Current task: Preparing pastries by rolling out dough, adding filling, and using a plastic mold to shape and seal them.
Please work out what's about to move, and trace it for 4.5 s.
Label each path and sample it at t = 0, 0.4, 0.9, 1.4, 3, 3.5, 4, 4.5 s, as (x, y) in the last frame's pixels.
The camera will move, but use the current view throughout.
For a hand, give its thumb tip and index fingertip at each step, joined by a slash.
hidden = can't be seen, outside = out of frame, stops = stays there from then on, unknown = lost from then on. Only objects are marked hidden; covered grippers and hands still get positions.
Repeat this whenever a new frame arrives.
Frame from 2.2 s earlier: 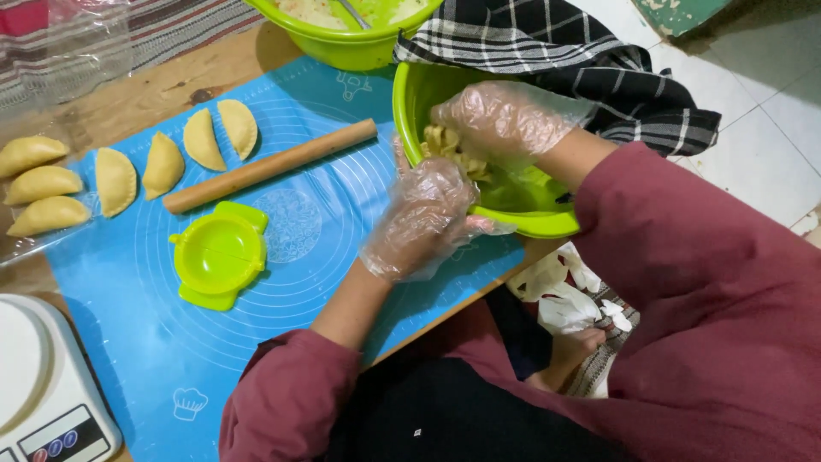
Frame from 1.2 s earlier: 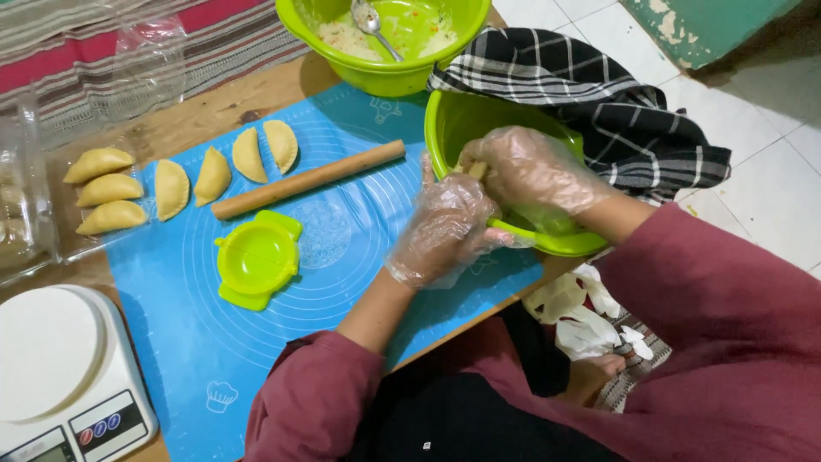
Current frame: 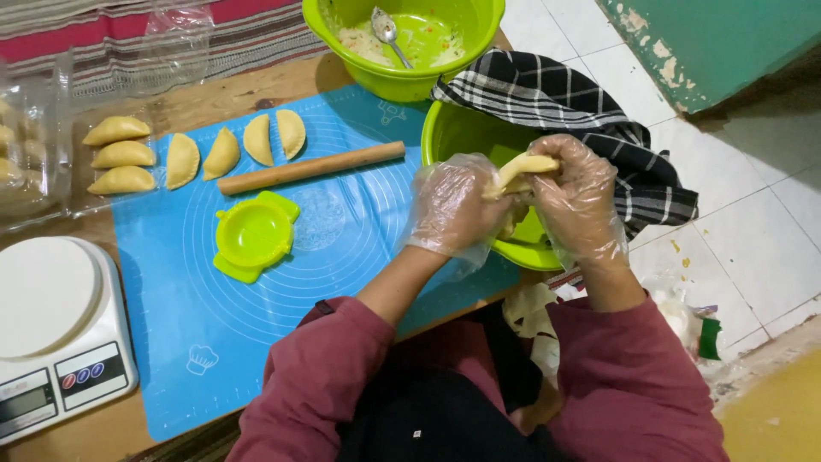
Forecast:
small piece of dough: hidden hidden hidden hidden hidden hidden (239, 304) (13, 317)
left hand: (516, 201)/(486, 193) (527, 204)/(490, 198) (525, 206)/(494, 194) (525, 207)/(493, 194) (191, 337)/(153, 337) (76, 414)/(41, 401) outside/(73, 407) (158, 442)/(127, 414)
right hand: (531, 169)/(536, 155) (552, 153)/(559, 145) (567, 143)/(577, 139) (564, 144)/(585, 128) unknown

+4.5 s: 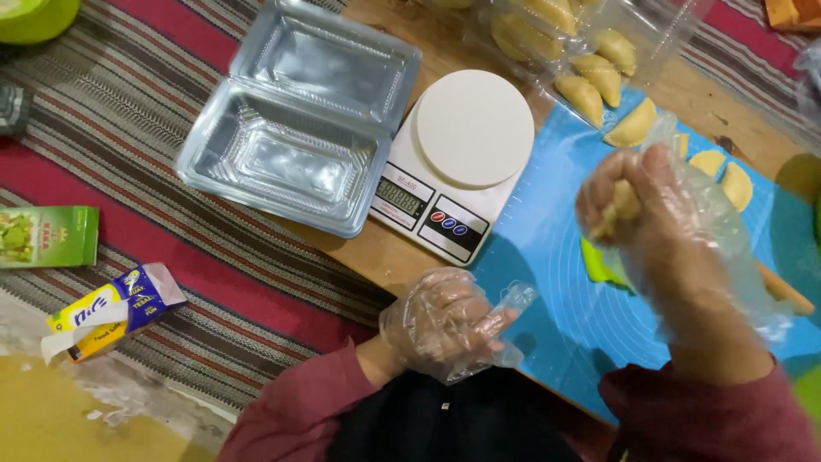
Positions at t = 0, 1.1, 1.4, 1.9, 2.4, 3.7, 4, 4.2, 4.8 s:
small piece of dough: (618, 209) (480, 124) (480, 124) (480, 124) (501, 130) outside outside (717, 387) (640, 350)
left hand: (492, 349)/(511, 315) (485, 310)/(509, 307) (496, 324)/(509, 305) (498, 331)/(516, 315) (486, 298)/(489, 277) outside outside (761, 402)/(714, 395) (655, 325)/(667, 335)
right hand: (632, 153)/(607, 203) (524, 111)/(502, 73) (549, 103)/(531, 76) (537, 110)/(531, 81) (501, 148)/(497, 133) outside outside outside (693, 422)/(716, 386)

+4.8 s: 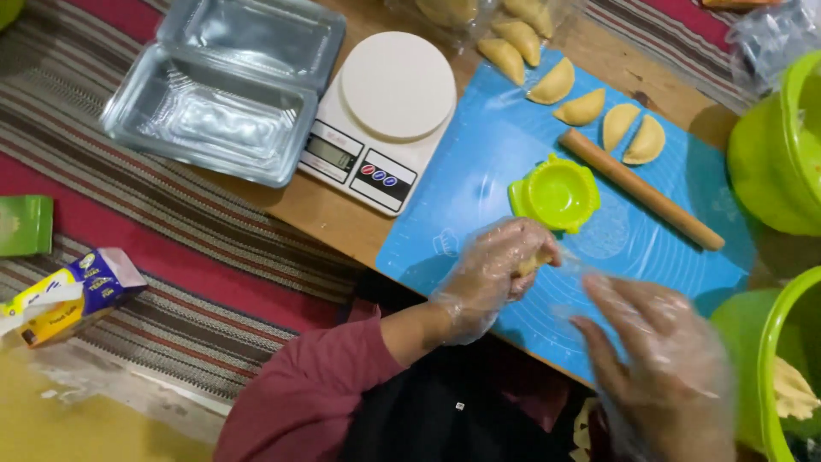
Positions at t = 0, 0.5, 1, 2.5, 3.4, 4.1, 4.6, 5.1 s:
small piece of dough: (531, 262) (427, 200) (396, 73) (394, 83) (604, 198) (621, 290) (619, 294) (647, 239)
left hand: (543, 238)/(555, 247) (376, 168)/(449, 154) (422, 254)/(464, 230) (467, 275)/(488, 247) (638, 211)/(628, 188) (635, 305)/(645, 294) (622, 316)/(633, 295) (625, 226)/(646, 211)
right hand: (581, 323)/(594, 286) (429, 211)/(402, 188) (384, 88)/(396, 64) (416, 89)/(398, 48) (614, 216)/(621, 217) (689, 300)/(685, 313) outside unknown

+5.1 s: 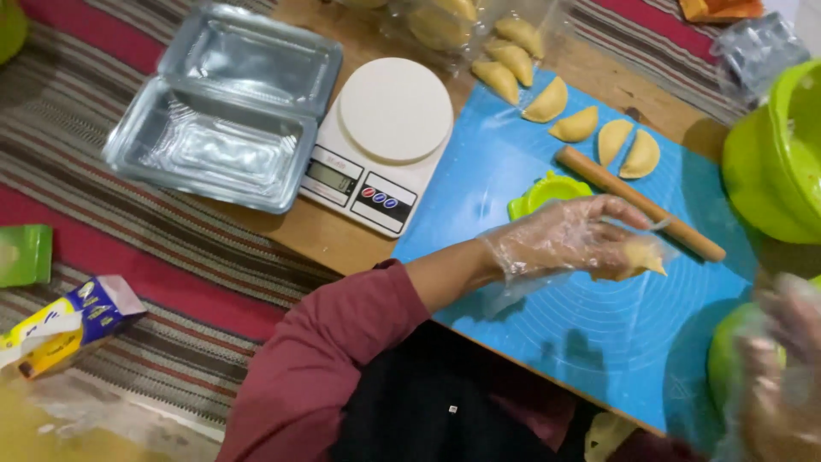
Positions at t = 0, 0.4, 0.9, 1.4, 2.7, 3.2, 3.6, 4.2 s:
small piece of dough: (644, 255) (589, 201) (453, 115) (376, 109) (399, 115) (600, 281) (597, 289) (597, 289)
left hand: (621, 244)/(641, 228) (586, 186)/(582, 169) (542, 201)/(547, 165) (516, 191)/(539, 186) (522, 208)/(547, 213) (560, 171)/(568, 190) (749, 295)/(758, 295) (807, 293)/(810, 300)

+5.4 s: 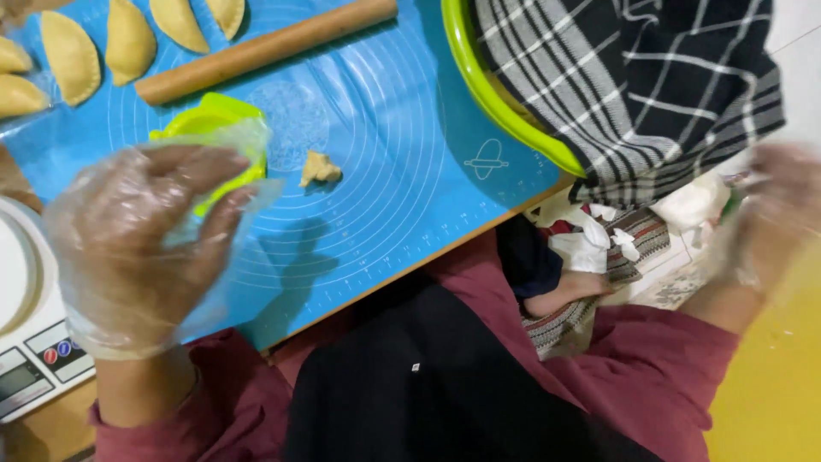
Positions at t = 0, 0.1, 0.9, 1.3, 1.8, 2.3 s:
left hand: (248, 171)/(237, 159) (202, 164)/(194, 154) (256, 187)/(243, 182) (122, 173)/(106, 172) outside outside
right hand: (678, 167)/(703, 132) (598, 230)/(637, 209) (567, 229)/(588, 199) (385, 307)/(360, 300) (315, 278)/(310, 277) (304, 281)/(296, 278)

